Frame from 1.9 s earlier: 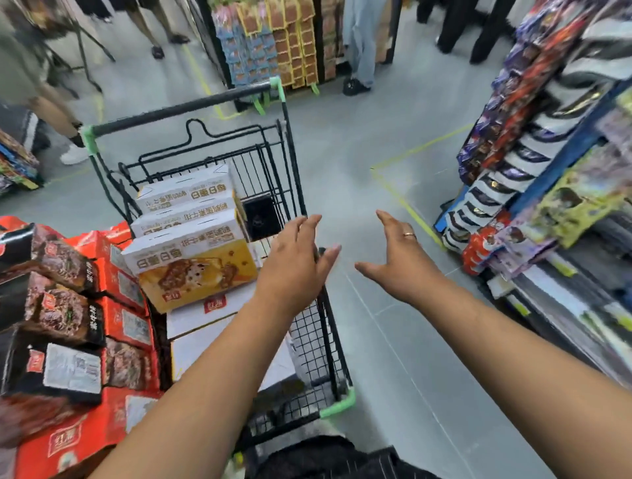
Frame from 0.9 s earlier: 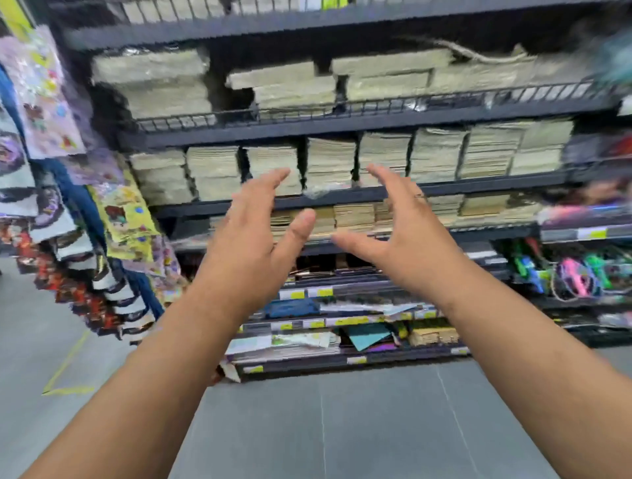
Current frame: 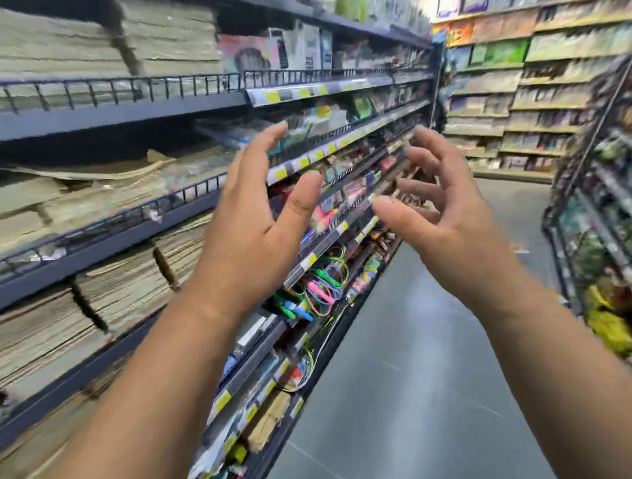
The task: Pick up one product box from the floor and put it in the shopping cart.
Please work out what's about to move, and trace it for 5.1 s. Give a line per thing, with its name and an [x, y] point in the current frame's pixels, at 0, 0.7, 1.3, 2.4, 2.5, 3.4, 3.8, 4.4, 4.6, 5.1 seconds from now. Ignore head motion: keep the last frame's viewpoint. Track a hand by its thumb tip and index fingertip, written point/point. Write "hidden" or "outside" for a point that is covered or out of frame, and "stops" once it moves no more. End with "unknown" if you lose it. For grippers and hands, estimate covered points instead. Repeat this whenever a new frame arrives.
left hand: [318, 167]/[289, 121] [469, 113]/[453, 95] [450, 100]/[447, 90] [479, 104]/[476, 99] [478, 104]/[475, 100] [495, 129]/[491, 126] [489, 150]/[486, 148] [478, 185]/[474, 183] [477, 197]/[471, 196] [471, 230]/[461, 228]
right hand: [392, 197]/[425, 121] [516, 114]/[535, 82] [471, 105]/[490, 87] [487, 106]/[498, 96] [486, 107]/[497, 97] [500, 129]/[508, 125] [496, 150]/[503, 147] [484, 183]/[491, 183] [481, 197]/[487, 198] [475, 230]/[479, 227]

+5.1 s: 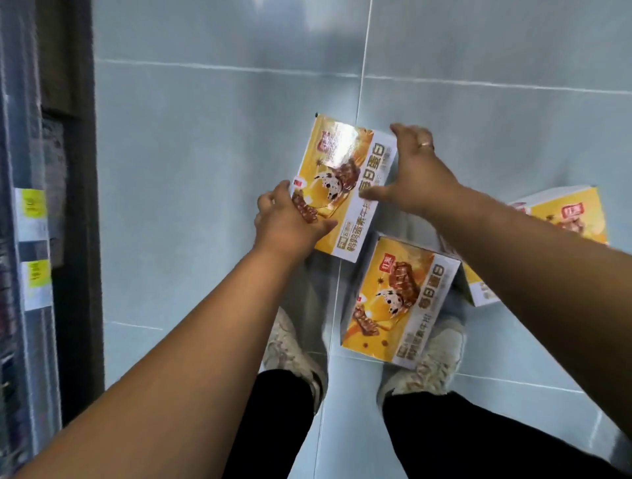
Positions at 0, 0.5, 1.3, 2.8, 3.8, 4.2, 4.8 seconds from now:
yellow and white snack box: [343, 186] [333, 186] [382, 101] hidden hidden hidden hidden
left hand: [336, 220]/[286, 181] [330, 215]/[297, 206] [307, 258]/[105, 136] unknown
right hand: [361, 194]/[393, 124] [354, 181]/[378, 130] unknown

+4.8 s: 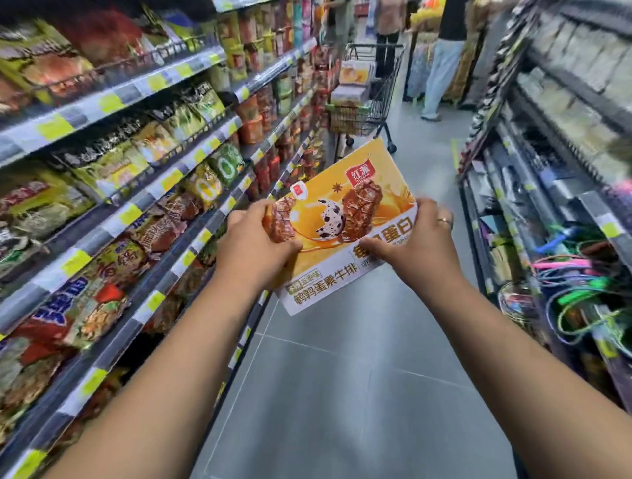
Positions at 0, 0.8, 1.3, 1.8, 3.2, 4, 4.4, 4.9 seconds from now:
yellow and white snack box: [344, 224] [353, 155] [341, 128] [345, 107] [354, 76] stops
left hand: [302, 239]/[274, 198] [334, 153]/[319, 134] [325, 122]/[315, 110] [332, 101]/[325, 91] [346, 68]/[342, 64] [344, 66]/[346, 60] [343, 71]/[346, 65] [352, 72]/[351, 66]
right hand: [364, 240]/[408, 200] [366, 151]/[390, 133] [348, 121]/[367, 111] [351, 101]/[365, 95] [358, 70]/[369, 68] [356, 72]/[364, 75] stops

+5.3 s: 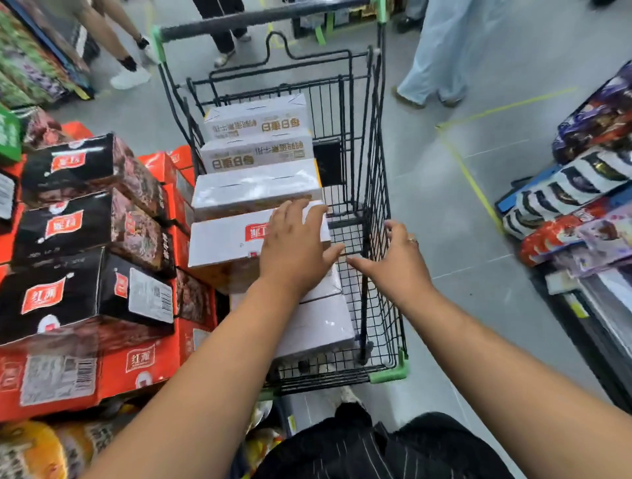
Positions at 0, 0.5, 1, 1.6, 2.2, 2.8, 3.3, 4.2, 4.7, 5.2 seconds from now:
left hand: [346, 241]/[327, 202] [600, 325]/[586, 268] outside unknown
right hand: [352, 254]/[390, 220] [614, 351]/outside outside unknown

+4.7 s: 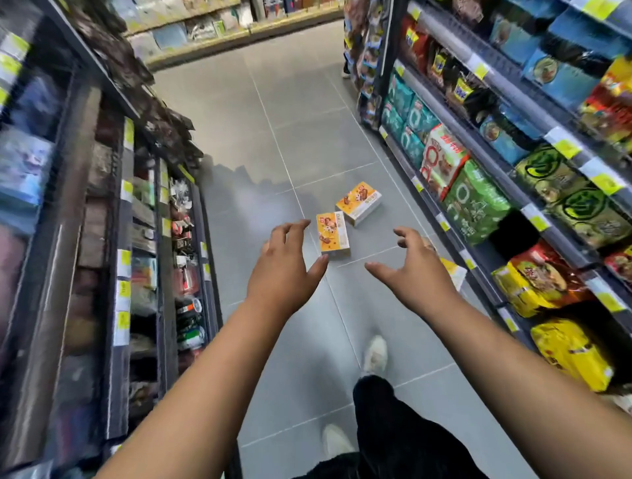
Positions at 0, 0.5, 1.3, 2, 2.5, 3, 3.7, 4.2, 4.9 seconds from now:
yellow and white snack box: [333, 234] [333, 234] [333, 234] [334, 232] [334, 230] [346, 186] [390, 92] [412, 35] [522, 144]
left hand: [324, 252]/[304, 215] [320, 147]/[310, 127] [313, 161]/[313, 150] [329, 220]/[324, 207] [331, 217]/[327, 208] [336, 171]/[328, 163] [377, 71]/[365, 62] [398, 11]/outside [518, 97]/[525, 71]
right hand: [369, 261]/[396, 227] [343, 159]/[362, 144] [328, 183]/[347, 189] [336, 236]/[354, 241] [334, 232]/[342, 240] [352, 185]/[370, 192] [398, 90]/[435, 90] [412, 32]/[463, 32] [519, 147]/[609, 196]

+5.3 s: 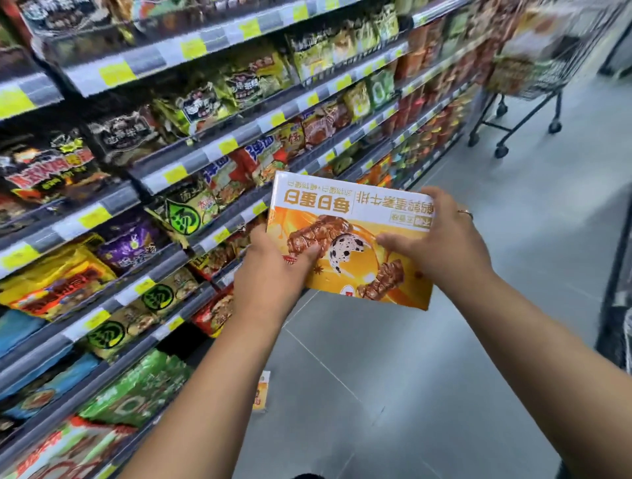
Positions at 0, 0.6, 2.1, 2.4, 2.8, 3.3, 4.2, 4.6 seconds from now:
yellow and white snack box: [351, 239] [418, 118] [521, 12] outside outside outside [540, 17] [542, 12]
left hand: [320, 236]/[276, 226] [398, 120]/[371, 107] [508, 15]/[494, 10] [529, 2]/outside outside [539, 5]/[527, 3] [526, 28]/[513, 27] [531, 19]/[518, 13]
right hand: [379, 229]/[421, 184] [437, 121]/[474, 98] [533, 15]/[557, 3] outside outside outside [549, 22]/[554, 19] [547, 21]/[554, 17]

